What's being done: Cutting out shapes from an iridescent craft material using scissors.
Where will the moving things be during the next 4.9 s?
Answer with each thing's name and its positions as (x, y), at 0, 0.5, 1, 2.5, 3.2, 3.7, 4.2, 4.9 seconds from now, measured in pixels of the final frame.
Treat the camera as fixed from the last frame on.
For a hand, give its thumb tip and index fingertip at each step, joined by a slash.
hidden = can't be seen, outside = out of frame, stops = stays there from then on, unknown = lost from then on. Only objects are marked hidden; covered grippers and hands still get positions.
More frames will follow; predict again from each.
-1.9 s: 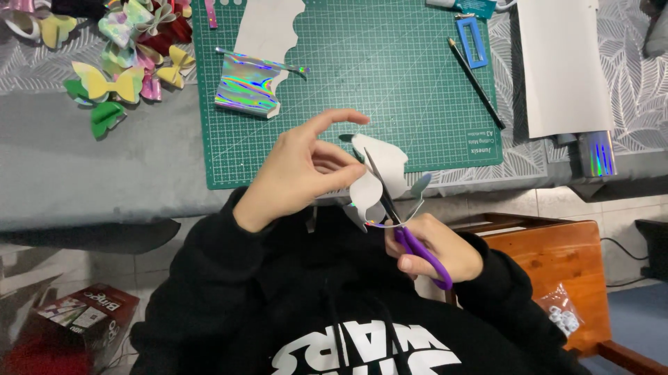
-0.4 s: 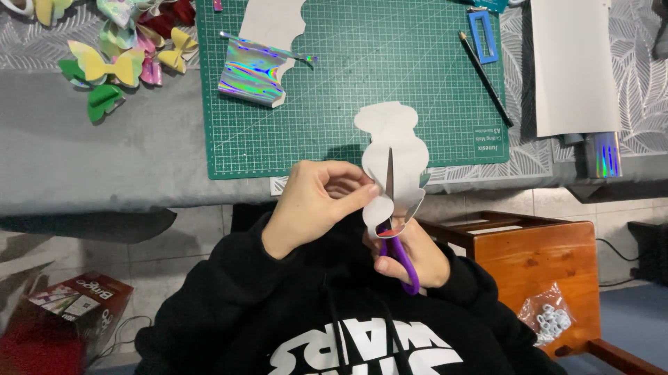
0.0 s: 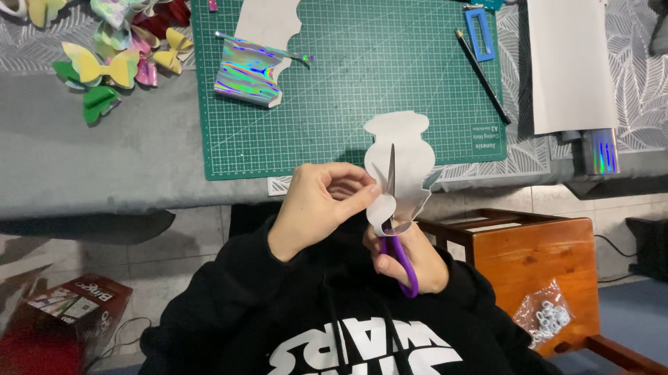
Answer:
purple-handled scissors: (391, 233) (394, 234) (394, 230) (400, 231) (400, 232) (398, 229) (393, 223) (389, 220)
white-backed iridescent craft piece: (399, 170) (400, 169) (401, 160) (398, 157) (397, 157) (394, 150) (384, 146) (381, 149)
left hand: (376, 189)/(373, 186) (378, 190)/(376, 188) (381, 166)/(377, 161) (382, 179)/(376, 157) (382, 181)/(376, 159) (379, 171)/(373, 138) (379, 177)/(361, 136) (379, 181)/(360, 144)
right hand: (379, 263)/(378, 251) (375, 263)/(382, 248) (377, 262)/(393, 253) (379, 260)/(386, 246) (379, 258)/(389, 246) (375, 254)/(390, 247) (376, 254)/(376, 241) (376, 257)/(366, 238)

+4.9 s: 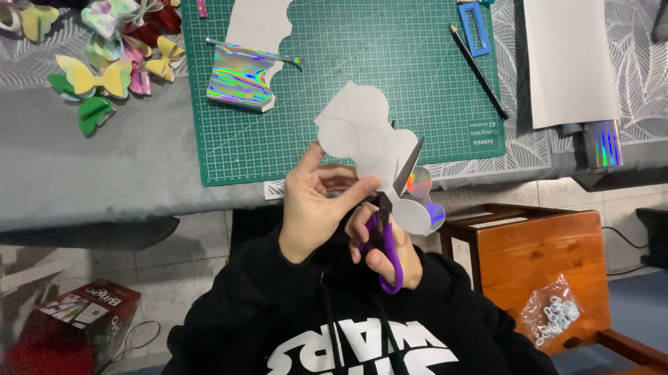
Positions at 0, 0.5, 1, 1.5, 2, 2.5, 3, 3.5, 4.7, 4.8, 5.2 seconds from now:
purple-handled scissors: (385, 221) (386, 221) (390, 229) (391, 226) (395, 224) stops
white-backed iridescent craft piece: (375, 151) (375, 149) (375, 149) (378, 148) (379, 150) (382, 155) (383, 160) (387, 161) (396, 170) stops
left hand: (374, 182)/(354, 146) (371, 184)/(355, 145) (363, 184)/(345, 133) (376, 186)/(359, 136) (374, 189)/(361, 131) (375, 194)/(359, 134) (376, 189)/(350, 129) (375, 192)/(354, 118) (377, 196)/(371, 116) stops
right hand: (371, 258)/(363, 240) (375, 261)/(370, 245) (373, 262)/(373, 250) (382, 262)/(372, 238) (386, 266)/(383, 249) (385, 270)/(392, 256) (391, 270)/(387, 249) (392, 270)/(395, 253) (396, 267)/(391, 248) (396, 269)/(389, 247) (396, 272)/(395, 249)

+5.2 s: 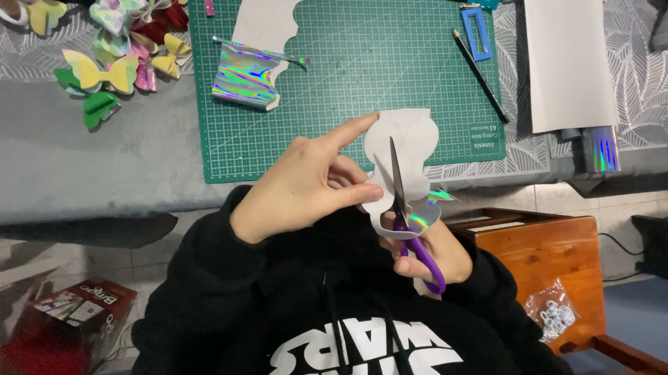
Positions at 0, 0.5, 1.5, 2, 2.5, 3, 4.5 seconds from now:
white-backed iridescent craft piece: (399, 169) (403, 171) (401, 178) (405, 187) (406, 189) (405, 191) (397, 178)
left hand: (378, 194)/(376, 115) (381, 193)/(385, 113) (374, 185)/(375, 180) (376, 191)/(374, 187) (377, 193)/(379, 185) (376, 193)/(377, 187) (376, 181)/(376, 175)
right hand: (399, 269)/(397, 247) (394, 268)/(399, 245) (393, 266)/(399, 249) (396, 272)/(396, 244) (400, 271)/(383, 236) (401, 273)/(415, 248) (387, 264)/(385, 244)

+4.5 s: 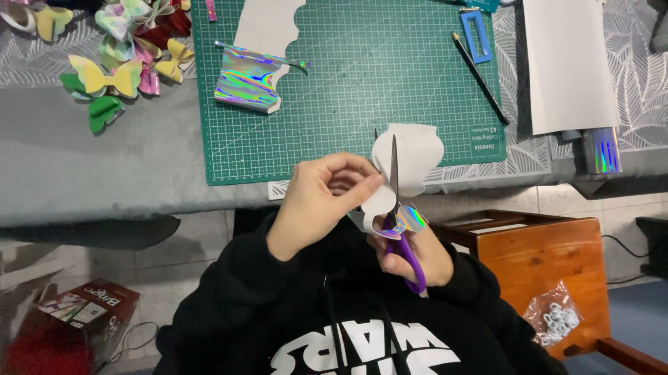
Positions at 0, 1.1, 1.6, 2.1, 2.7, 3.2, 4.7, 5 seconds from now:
left hand: (375, 182)/(376, 176) (379, 187)/(374, 183) (378, 182)/(372, 184) (379, 183)/(374, 185) (379, 185)/(374, 187) (378, 174)/(374, 177) (380, 183)/(387, 176) (382, 184)/(374, 195)
right hand: (387, 265)/(385, 245) (380, 260)/(371, 229) (379, 259)/(370, 231) (375, 258)/(372, 225) (374, 258)/(372, 224) (372, 256)/(374, 229) (379, 261)/(373, 240) (383, 262)/(375, 234)

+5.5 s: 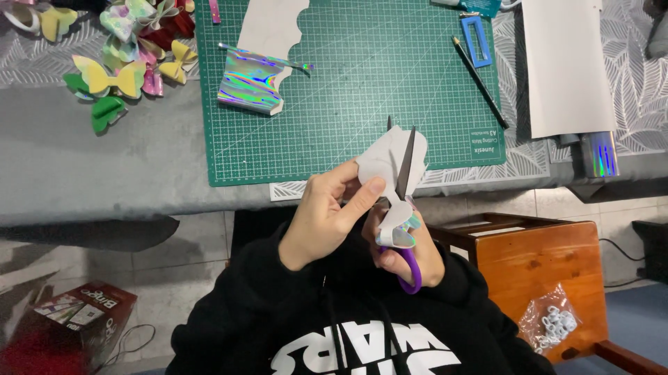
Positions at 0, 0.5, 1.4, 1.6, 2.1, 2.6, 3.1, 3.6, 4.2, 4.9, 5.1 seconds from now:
white-backed iridescent craft piece: (391, 177) (388, 183) (387, 193) (386, 190) (385, 200) (382, 204) stops
left hand: (380, 185)/(383, 187) (376, 181)/(366, 190) (377, 184)/(374, 185) (372, 179)/(367, 189) (379, 185)/(380, 182) (376, 184)/(376, 181) (378, 187)/(369, 193) (378, 188)/(376, 190) (376, 185)/(374, 180) (377, 188)/(372, 188) (378, 192)/(375, 192)
right hand: (383, 262)/(384, 245) (383, 263)/(378, 246) (381, 261)/(377, 228) (379, 260)/(373, 224) (378, 259)/(372, 215) (382, 268)/(369, 220) (384, 266)/(379, 228) (386, 266)/(382, 227) (397, 267)/(385, 238) (402, 270)/(385, 214) (407, 272)/(375, 211)

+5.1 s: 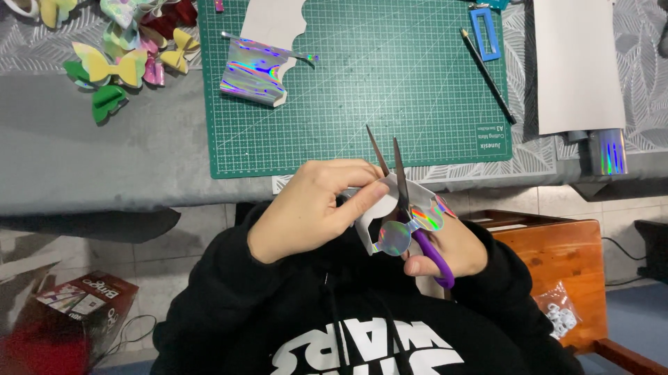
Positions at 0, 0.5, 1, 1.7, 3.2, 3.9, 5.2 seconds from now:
purple-handled scissors: (407, 214) (409, 217) (410, 216) (407, 200) (414, 55) (466, 196) (431, 117)
white-backed iridescent craft piece: (384, 206) (384, 208) (385, 209) (396, 196) (406, 27) (243, 101) (341, 162)
long wavy white offcut strip: hidden hidden hidden hidden (385, 139) (366, 82) (366, 82)
left hand: (383, 191)/(380, 191) (381, 195)/(380, 193) (384, 194)/(383, 192) (394, 177)/(395, 182) (402, 0)/(393, 38) (165, 15)/(236, 32) (320, 180)/(331, 187)
right hand: (411, 272)/(379, 209) (405, 272)/(386, 201) (410, 273)/(407, 245) (388, 252)/(378, 188) (387, 87)/(380, 69) (460, 238)/(478, 218) (393, 134)/(405, 129)

